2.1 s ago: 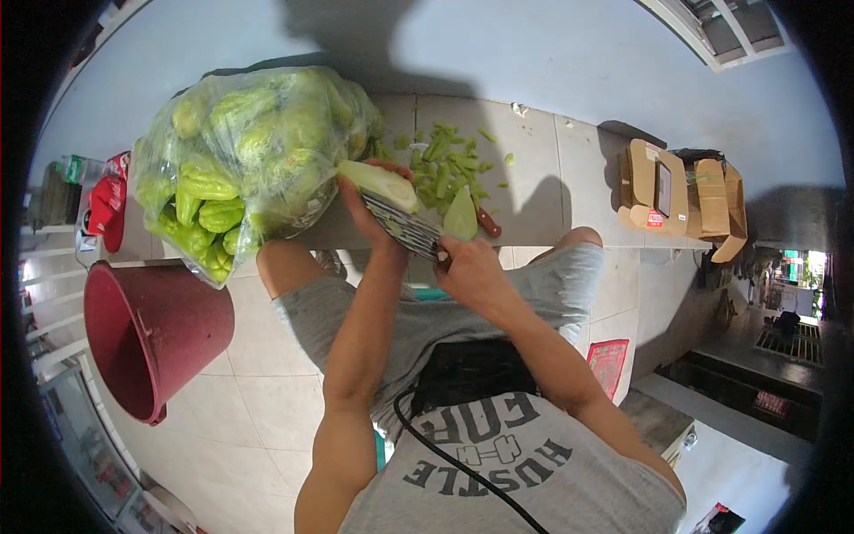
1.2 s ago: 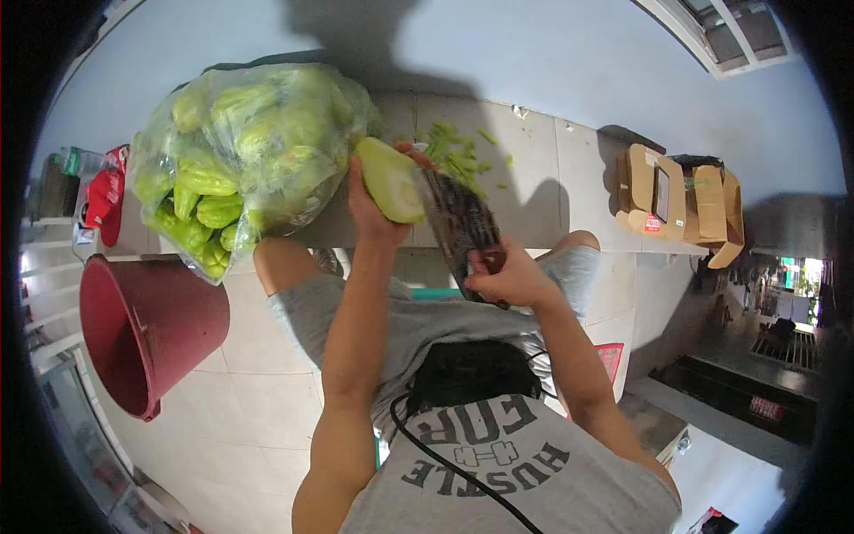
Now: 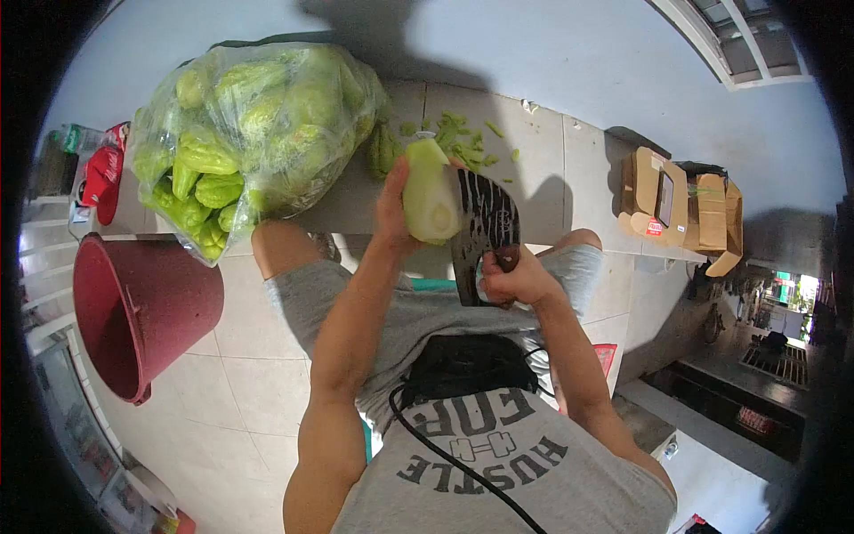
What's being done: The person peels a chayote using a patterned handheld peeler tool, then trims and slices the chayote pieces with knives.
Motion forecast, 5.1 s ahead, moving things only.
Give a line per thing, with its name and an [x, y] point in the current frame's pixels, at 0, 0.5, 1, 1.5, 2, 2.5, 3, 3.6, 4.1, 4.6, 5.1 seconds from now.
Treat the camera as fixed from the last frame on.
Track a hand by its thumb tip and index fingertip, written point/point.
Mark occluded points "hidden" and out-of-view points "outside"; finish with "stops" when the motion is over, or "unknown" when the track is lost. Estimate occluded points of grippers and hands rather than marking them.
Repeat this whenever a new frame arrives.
large black patterned knife: [486, 227] [480, 224] [440, 221] [426, 234] [417, 209] [416, 203] [473, 180] [488, 210] [408, 233] [404, 228] [409, 214]
peeled chayote half: [431, 192] [433, 186] [390, 170] [393, 174] [403, 175] [403, 167] [405, 174] [398, 169] [387, 177] [385, 174] [393, 174]
left hand: [397, 154]/[449, 158] [408, 150]/[442, 155] [350, 156]/[397, 143] [348, 170]/[390, 145] [354, 169]/[403, 155] [359, 159]/[401, 146] [367, 143]/[416, 148] [351, 145]/[398, 132] [339, 173]/[378, 144] stops
right hand: [481, 282]/[504, 274] [472, 276]/[493, 267] [466, 267]/[473, 260] [456, 270]/[461, 258] [453, 253]/[458, 244] [446, 242]/[448, 232] [483, 226]/[490, 217] [482, 232]/[495, 221] [439, 268]/[449, 257] [434, 264]/[442, 251] [442, 262]/[451, 251]

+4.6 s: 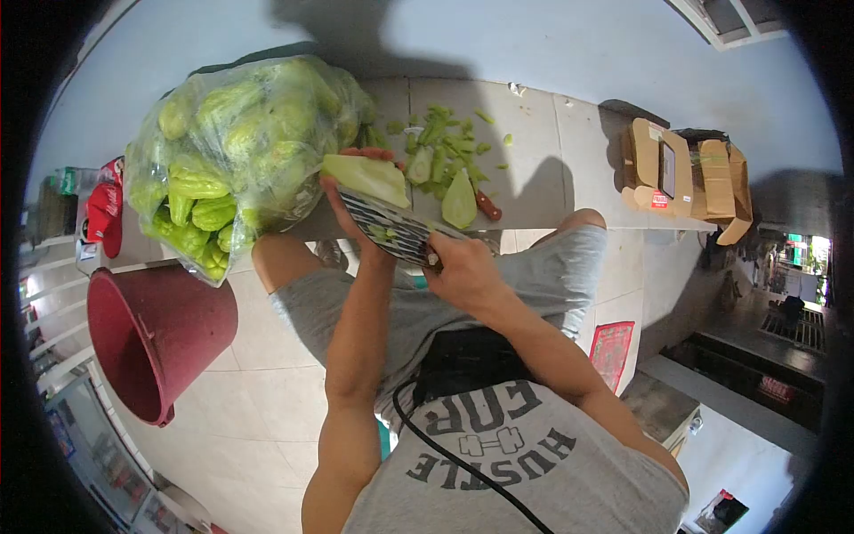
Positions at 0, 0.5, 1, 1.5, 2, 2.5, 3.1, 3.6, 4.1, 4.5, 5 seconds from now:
large black patterned knife: [394, 230] [397, 215] [391, 233] [384, 225] [373, 214] [367, 208] [441, 214] [445, 214] [439, 212] [439, 201] [447, 199]
peeled chayote half: [367, 179] [374, 178] [367, 181] [366, 178] [368, 180] [367, 178] [373, 183] [381, 185] [379, 188] [386, 188] [394, 176]
left hand: [321, 180]/[355, 153] [323, 186]/[361, 154] [314, 180]/[350, 154] [316, 180]/[353, 154] [324, 186]/[353, 157] [320, 183]/[353, 153] [326, 159]/[387, 142] [339, 157]/[398, 147] [336, 159]/[391, 148] [344, 162]/[390, 150] [370, 156]/[384, 153]
right hand: [428, 262]/[435, 249] [435, 259]/[443, 248] [428, 267]/[435, 253] [422, 257]/[427, 245] [410, 248]/[414, 232] [406, 240]/[410, 226] [461, 264]/[473, 257] [461, 268]/[481, 257] [453, 264]/[472, 255] [450, 260]/[470, 252] [449, 251]/[469, 244]

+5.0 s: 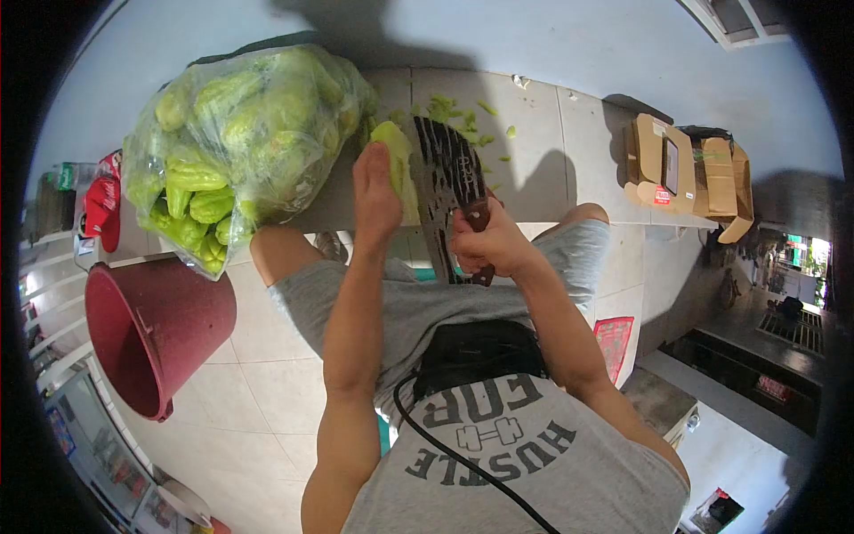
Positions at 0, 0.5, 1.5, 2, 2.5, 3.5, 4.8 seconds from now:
large black patterned knife: [451, 191] [480, 127] [463, 113] [461, 118] [459, 120] [523, 111] [514, 129]
peeled chayote half: [396, 167] [412, 170] [416, 159] [419, 156] [424, 163] [428, 185] [426, 179]
left hand: [372, 146]/[386, 143] [379, 139]/[418, 137] [405, 150]/[427, 137] [410, 155]/[428, 140] [407, 156]/[427, 142] [400, 145]/[451, 152] [409, 154]/[437, 148]
right hand: [453, 245]/[473, 237] [439, 189]/[471, 186] [422, 169]/[446, 157] [426, 175]/[445, 161] [428, 185]/[451, 166] [494, 139]/[513, 141] [494, 169]/[513, 176]

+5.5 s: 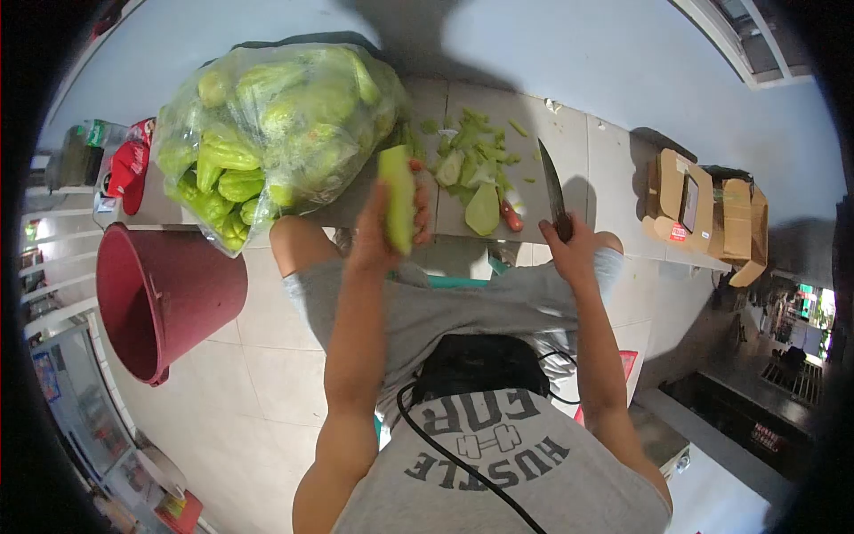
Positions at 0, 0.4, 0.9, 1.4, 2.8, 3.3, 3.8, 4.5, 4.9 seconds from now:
large black patterned knife: [554, 191] [556, 201] [549, 206] [552, 208] [566, 193] [594, 199] [576, 210] [560, 217] [533, 206]
peeled chayote half: [396, 199] [190, 295] [132, 318] hidden hidden hidden hidden hidden hidden
peeled chayote half: [482, 211] [482, 211] [482, 211] [482, 211] [482, 211] [482, 211] [482, 211] [482, 210] [467, 194]
teal plastic stool: [456, 282] [456, 282] [456, 282] [456, 282] [505, 276] [538, 284] [571, 287] stops
left hand: [390, 191]/[412, 165] [181, 308]/[180, 288] [130, 328]/[131, 314] [168, 301]/[169, 293] [509, 288]/[473, 287] [535, 291]/[501, 291] [502, 248]/[485, 243] [496, 207]/[467, 195] [466, 190]/[470, 177]
right hand: [544, 223]/[556, 229] [547, 227]/[560, 231] [545, 235]/[557, 239] [550, 236]/[563, 236] [567, 216]/[574, 215] [595, 222]/[599, 222] [582, 237]/[587, 231] [567, 246]/[573, 236] [548, 246]/[556, 233]

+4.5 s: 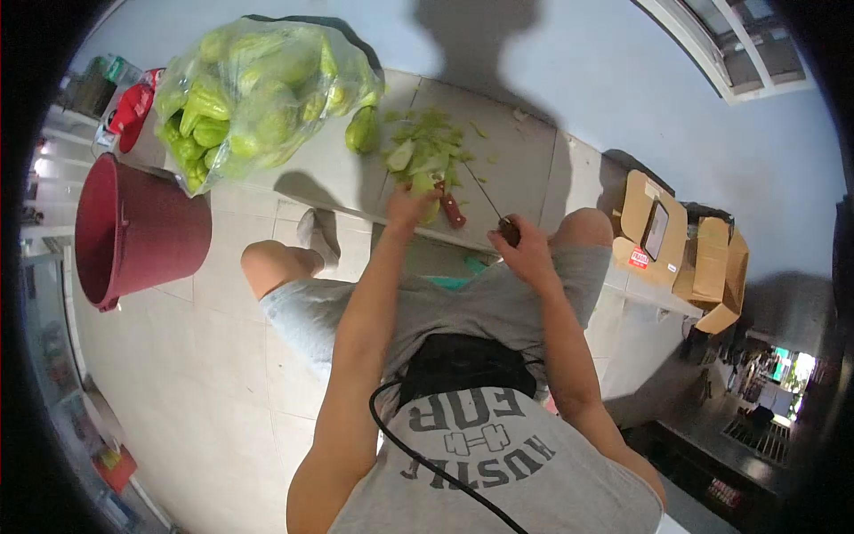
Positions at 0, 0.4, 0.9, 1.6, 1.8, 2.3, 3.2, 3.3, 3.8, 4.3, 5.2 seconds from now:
large black patterned knife: [491, 204] [452, 180] [496, 181] [404, 202] [399, 201] [403, 204] [401, 188] [400, 188] [464, 209] [469, 215] [471, 195]
peeled chayote half: [424, 198] [396, 166] [429, 145] [384, 141] [380, 142] [383, 144] [395, 152] [394, 153] [404, 167] [412, 174] [430, 184]
left hand: [436, 195]/[413, 182] [392, 160]/[404, 153] [398, 124]/[430, 117] [346, 128]/[384, 118] [342, 132]/[381, 120] [346, 134]/[385, 125] [360, 139]/[395, 133] [356, 138]/[391, 132] [377, 133]/[426, 147] [394, 140]/[433, 152] [416, 143]/[454, 157]
right hand: [493, 234]/[504, 228] [462, 222]/[476, 213] [486, 220]/[499, 222] [418, 231]/[430, 218] [417, 230]/[427, 218] [417, 232]/[428, 219] [414, 224]/[426, 217] [412, 228]/[426, 223] [457, 232]/[470, 251] [462, 239]/[475, 254] [458, 220]/[467, 234]

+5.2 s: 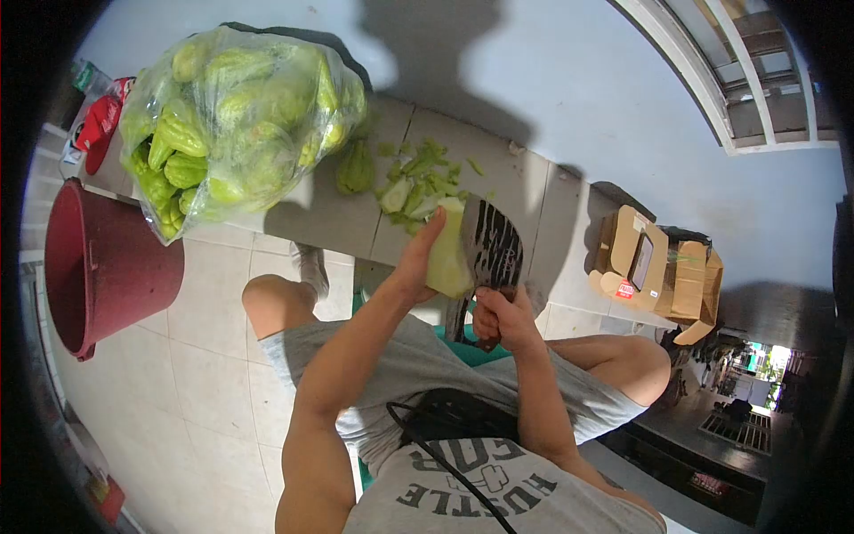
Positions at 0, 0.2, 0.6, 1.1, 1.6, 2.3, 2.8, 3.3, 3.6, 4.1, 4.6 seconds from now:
large black patterned knife: [491, 263] [490, 261] [436, 270] [425, 278] [422, 260] [413, 241] [462, 222] [485, 182] [517, 174] [433, 237] [436, 242]
peeled chayote half: [448, 251] [448, 250] [409, 212] [400, 213] [402, 213] [403, 212] [418, 211] [437, 231] [426, 230] [415, 219] [430, 207]
left hand: [437, 208]/[471, 219] [436, 206]/[467, 218] [367, 192]/[415, 186] [357, 198]/[404, 188] [360, 199]/[405, 191] [357, 199]/[401, 191] [390, 177]/[425, 185] [437, 197]/[457, 220] [437, 205]/[454, 215] [433, 235]/[426, 211] [431, 232]/[428, 209]
right hand: [478, 290]/[487, 303] [481, 289]/[491, 301] [447, 310]/[462, 305] [441, 316]/[456, 305] [439, 297]/[452, 292] [431, 281]/[442, 280] [466, 255]/[473, 260] [457, 220]/[482, 231] [486, 199]/[506, 214] [460, 263]/[471, 254] [462, 267]/[470, 260]

